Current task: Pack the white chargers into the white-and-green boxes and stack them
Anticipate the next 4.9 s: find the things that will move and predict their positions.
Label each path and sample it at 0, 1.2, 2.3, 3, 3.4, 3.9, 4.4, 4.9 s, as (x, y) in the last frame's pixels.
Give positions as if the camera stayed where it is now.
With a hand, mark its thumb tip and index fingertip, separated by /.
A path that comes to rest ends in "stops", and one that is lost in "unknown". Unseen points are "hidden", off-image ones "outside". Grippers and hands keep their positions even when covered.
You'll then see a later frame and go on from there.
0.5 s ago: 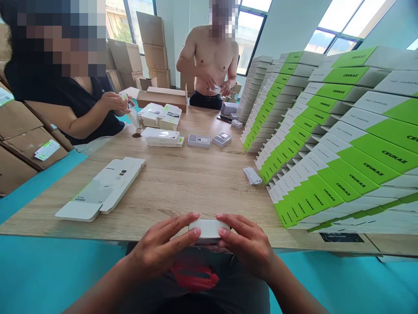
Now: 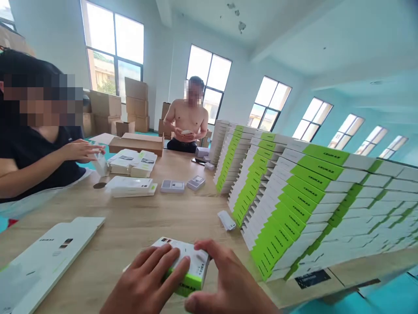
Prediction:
white-and-green charger box: (182, 263) (176, 229) (212, 183) stops
white-and-green charger box: (131, 183) (131, 183) (131, 183) (131, 183) (131, 183) (131, 183) (127, 220) (120, 286)
plastic tray with white charger: (195, 182) (195, 182) (195, 182) (200, 176) (190, 197) (159, 211) stops
stack of small white leaflets: (227, 220) (224, 212) (211, 230) (209, 232) (213, 230) (218, 229) stops
left hand: (173, 277)/(190, 263) (174, 227)/(170, 220) (212, 181)/(208, 180) (201, 177)/(198, 173) (186, 206)/(186, 194) (140, 200)/(137, 197) unknown
right hand: (191, 306)/(196, 249) (222, 218)/(227, 208) (206, 243)/(209, 225) (206, 241)/(210, 225) (214, 237)/(214, 225) (216, 231)/(221, 223) (216, 231)/(220, 222) (221, 238)/(219, 231)

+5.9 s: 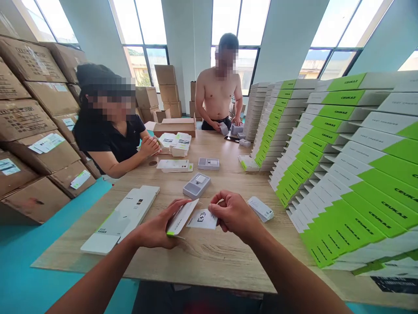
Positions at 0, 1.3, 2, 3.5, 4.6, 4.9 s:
white-and-green charger box: (182, 217) (180, 223) (193, 226) (222, 272) (223, 269) (227, 258)
plastic tray with white charger: (197, 185) (222, 243) (196, 227) hidden hidden hidden
left hand: (176, 241)/(193, 201) (173, 257)/(187, 208) (191, 273)/(209, 224) (207, 277)/(218, 271) (204, 282)/(211, 266) (216, 267)/(225, 247)
right hand: (204, 207)/(211, 207) (238, 268)/(222, 235) (209, 252)/(217, 206) (235, 278)/(231, 278) (238, 283)/(230, 274) (242, 281)/(243, 244)

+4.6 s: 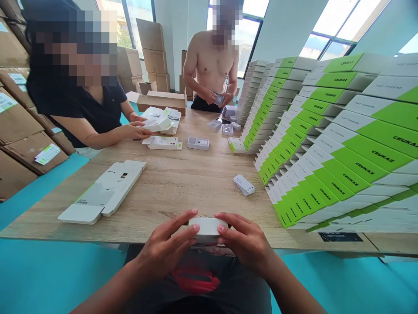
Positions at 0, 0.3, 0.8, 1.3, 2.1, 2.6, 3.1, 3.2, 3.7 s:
white-and-green charger box: (208, 230) (213, 221) (233, 139) (237, 142) stops
white-and-green charger box: hidden (163, 134) (163, 134) (163, 134) (173, 135) (179, 161) (184, 164) (186, 165) (189, 166)
left hand: (191, 240)/(198, 226) (203, 227)/(212, 210) (200, 186)/(212, 179) (204, 193)/(210, 189) (187, 166)/(185, 159) (189, 177)/(186, 149) (194, 178)/(189, 153) (194, 179)/(190, 154) (195, 181)/(194, 155)
right hand: (221, 238)/(215, 231) (225, 234)/(228, 208) (230, 146)/(237, 140) (196, 153)/(197, 145) (181, 138)/(182, 137) (196, 158)/(195, 165) (242, 188)/(240, 184) (244, 188)/(239, 185) (244, 182)/(241, 186)

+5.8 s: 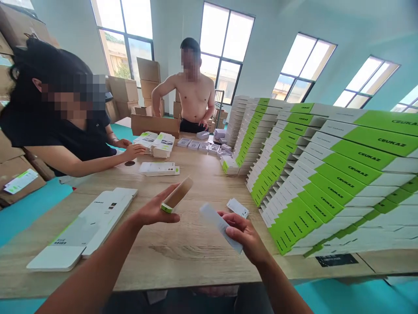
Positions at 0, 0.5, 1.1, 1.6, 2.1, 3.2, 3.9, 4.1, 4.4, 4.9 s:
white-and-green charger box: (176, 195) (186, 214) (198, 230) (199, 235) (208, 261) (208, 266) (209, 271) (209, 272) (210, 267) (203, 193)
plastic tray with white charger: (221, 227) (219, 231) (206, 240) (199, 214) hidden hidden hidden hidden hidden hidden
left hand: (182, 218)/(187, 188) (180, 240)/(194, 200) (185, 249)/(201, 207) (195, 243)/(205, 216) (189, 262)/(196, 241) (195, 268)/(196, 246) (189, 278)/(203, 264) (185, 280)/(199, 269) (199, 270)/(196, 245) (193, 212)/(206, 209)
right hand: (225, 230)/(220, 224) (222, 254)/(214, 240) (212, 219)/(218, 207) (217, 232)/(219, 207) (225, 259)/(222, 240) (216, 268)/(216, 256) (223, 284)/(217, 271) (224, 280)/(217, 270) (229, 267)/(224, 255) (213, 205)/(217, 188)

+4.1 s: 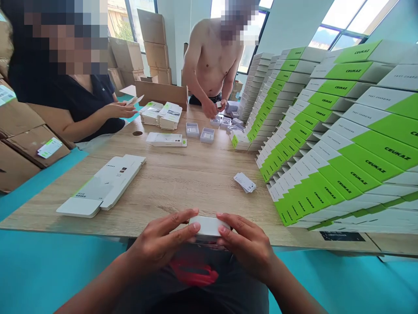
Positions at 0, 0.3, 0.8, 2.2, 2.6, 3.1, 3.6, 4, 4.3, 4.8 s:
white-and-green charger box: (209, 230) (211, 227) (207, 164) (241, 133) stops
white-and-green charger box: (103, 184) (103, 184) (103, 184) (103, 175) (172, 187) (180, 192) (201, 203) (201, 193) (207, 189) (217, 192)
left hand: (186, 234)/(199, 227) (200, 229)/(198, 208) (197, 180)/(210, 178) (100, 168)/(93, 162) (159, 208)/(164, 166) (185, 187)/(190, 181) (194, 175)/(202, 186) (195, 168)/(208, 176) (207, 191)/(206, 151) (196, 206)/(221, 182)
right hand: (223, 238)/(217, 230) (229, 228)/(226, 218) (218, 174)/(223, 159) (174, 189)/(169, 180) (187, 172)/(179, 183) (212, 182)/(201, 184) (219, 182)/(212, 194) (219, 186)/(208, 191) (226, 180)/(213, 188) (242, 175)/(215, 183)

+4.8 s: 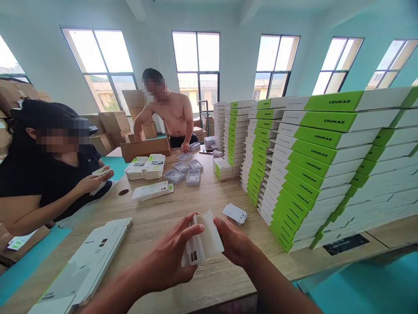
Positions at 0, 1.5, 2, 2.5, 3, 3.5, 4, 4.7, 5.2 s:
white-and-green charger box: (202, 240) (193, 246) (191, 249) (185, 253) (183, 252) (181, 241) (184, 247) (178, 214) (168, 214)
left hand: (186, 263)/(203, 228) (187, 254)/(208, 237) (190, 257)/(192, 253) (186, 263)/(189, 252) (183, 263)/(184, 255) (178, 251)/(172, 232) (178, 251)/(174, 232) (178, 221)/(179, 210) (177, 216)/(173, 209)
right hand: (215, 218)/(197, 231) (209, 253)/(205, 241) (202, 243)/(203, 246) (204, 247)/(197, 246) (201, 245)/(196, 247) (201, 244)/(196, 226) (204, 243)/(200, 222) (228, 221)/(228, 217) (234, 207)/(233, 210)

